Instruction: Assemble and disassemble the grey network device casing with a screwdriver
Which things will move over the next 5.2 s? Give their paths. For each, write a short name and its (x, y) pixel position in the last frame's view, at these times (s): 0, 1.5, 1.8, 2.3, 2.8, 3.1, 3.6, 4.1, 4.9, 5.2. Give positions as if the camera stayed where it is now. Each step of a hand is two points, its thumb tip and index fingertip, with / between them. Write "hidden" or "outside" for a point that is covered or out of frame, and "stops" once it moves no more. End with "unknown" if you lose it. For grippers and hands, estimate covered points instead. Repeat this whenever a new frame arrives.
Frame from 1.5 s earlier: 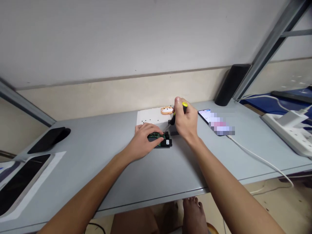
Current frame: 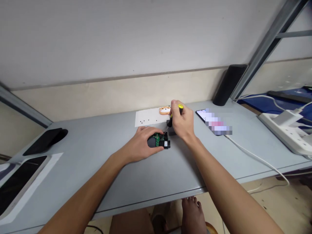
black and yellow screwdriver: (172, 119) (167, 116) (170, 116) (171, 115) (170, 117) (165, 118) (167, 116) stops
left hand: (163, 148)/(163, 137) (163, 147)/(163, 139) (164, 147)/(162, 141) (164, 148)/(161, 143) (163, 148)/(161, 143) (164, 148)/(161, 143) (163, 144)/(159, 139) stops
right hand: (171, 99)/(175, 116) (155, 104)/(163, 117) (165, 97)/(160, 111) (165, 97)/(169, 109) (163, 99)/(168, 108) (167, 95)/(162, 104) (171, 92)/(163, 99) (173, 89)/(165, 103) (163, 98)/(168, 106) (174, 89)/(165, 102)

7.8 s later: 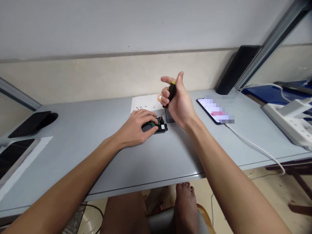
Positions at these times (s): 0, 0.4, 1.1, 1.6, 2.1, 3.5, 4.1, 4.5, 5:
left hand: (157, 127)/(157, 126) (158, 131)/(157, 121) (162, 131)/(159, 120) (160, 134)/(161, 120) (160, 132)/(162, 119) (139, 105)/(144, 112) (147, 113)/(148, 116) (146, 111)/(147, 114) (135, 111)/(140, 118)
right hand: (174, 63)/(165, 84) (165, 71)/(163, 87) (175, 64)/(162, 84) (169, 68)/(161, 87) (166, 71)/(172, 88) (181, 77)/(173, 91) (185, 71)/(175, 93) (185, 71)/(175, 93) (172, 74)/(168, 95)

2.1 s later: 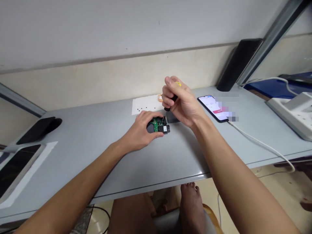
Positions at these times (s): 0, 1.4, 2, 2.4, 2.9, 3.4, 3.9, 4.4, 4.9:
black and yellow screwdriver: (172, 101) (171, 94) (170, 96) (169, 96) (165, 100) (161, 102) (154, 104) (143, 96) (154, 97)
left hand: (162, 133)/(163, 119) (139, 107)/(145, 113) (148, 114)/(149, 117) (147, 112)/(148, 115) (136, 112)/(142, 119) (139, 117)/(144, 122) (142, 120)/(146, 125) (143, 120)/(144, 127) (145, 121)/(146, 125)
right hand: (164, 71)/(172, 87) (180, 75)/(173, 90) (184, 70)/(175, 92) (184, 70)/(176, 92) (171, 74)/(168, 94) (163, 79)/(161, 95) (153, 85)/(154, 100) (128, 76)/(139, 94) (154, 72)/(156, 90)

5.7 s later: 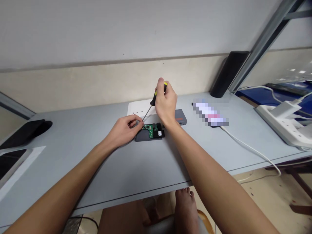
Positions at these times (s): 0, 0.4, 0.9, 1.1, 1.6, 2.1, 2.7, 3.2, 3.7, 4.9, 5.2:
black and yellow screwdriver: (155, 99) (156, 99) (151, 103) (149, 104) (147, 104) (145, 104) (145, 102) (146, 105) stops
left hand: (144, 123)/(142, 127) (145, 122)/(143, 125) (134, 122)/(140, 124) stops
right hand: (161, 75)/(156, 91) (163, 75)/(158, 91) (152, 79)/(153, 96) (149, 81)/(151, 97) (143, 82)/(148, 98) (136, 86)/(147, 98) (145, 71)/(134, 87) (139, 72)/(141, 89) (141, 71)/(145, 90) (145, 69)/(139, 85) (133, 74)/(147, 89)

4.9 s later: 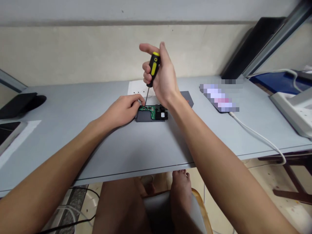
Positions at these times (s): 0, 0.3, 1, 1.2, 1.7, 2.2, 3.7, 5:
black and yellow screwdriver: (152, 76) (152, 78) (150, 76) (148, 74) (140, 76) (148, 78) (148, 77) (153, 78)
right hand: (151, 25)/(141, 52) (135, 29)/(152, 57) (149, 18)/(150, 62) (153, 18)/(138, 53) (115, 37)/(147, 64) (129, 26)/(143, 58) (133, 31)/(147, 58) (160, 21)/(152, 56)

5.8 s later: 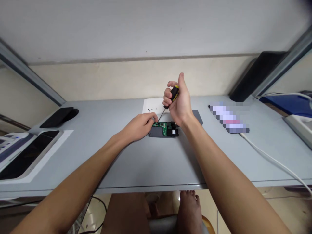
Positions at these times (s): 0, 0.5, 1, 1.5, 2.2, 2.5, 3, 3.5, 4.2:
black and yellow screwdriver: (169, 103) (167, 103) (167, 104) (167, 103) (167, 101) (166, 99) (162, 99) (187, 76) (194, 115)
grey device base with green circuit board: (163, 130) (164, 129) (164, 130) (164, 130) (164, 130) (164, 130) (164, 130) (164, 130) (170, 126)
grey device casing cover: (195, 118) (195, 118) (195, 118) (195, 118) (195, 118) (195, 118) (195, 118) (195, 118) (185, 118)
left hand: (152, 119)/(156, 125) (152, 119)/(156, 125) (152, 119)/(156, 125) (152, 119)/(156, 125) (152, 119)/(156, 125) (152, 119)/(156, 125) (153, 118)/(157, 124) (155, 122)/(158, 120) (163, 135)/(165, 120)
right hand: (177, 64)/(171, 86) (164, 70)/(172, 89) (161, 71)/(172, 92) (158, 72)/(172, 93) (161, 74)/(166, 89) (170, 72)/(164, 85) (156, 83)/(159, 90) (172, 72)/(178, 72) (186, 126)/(177, 117)

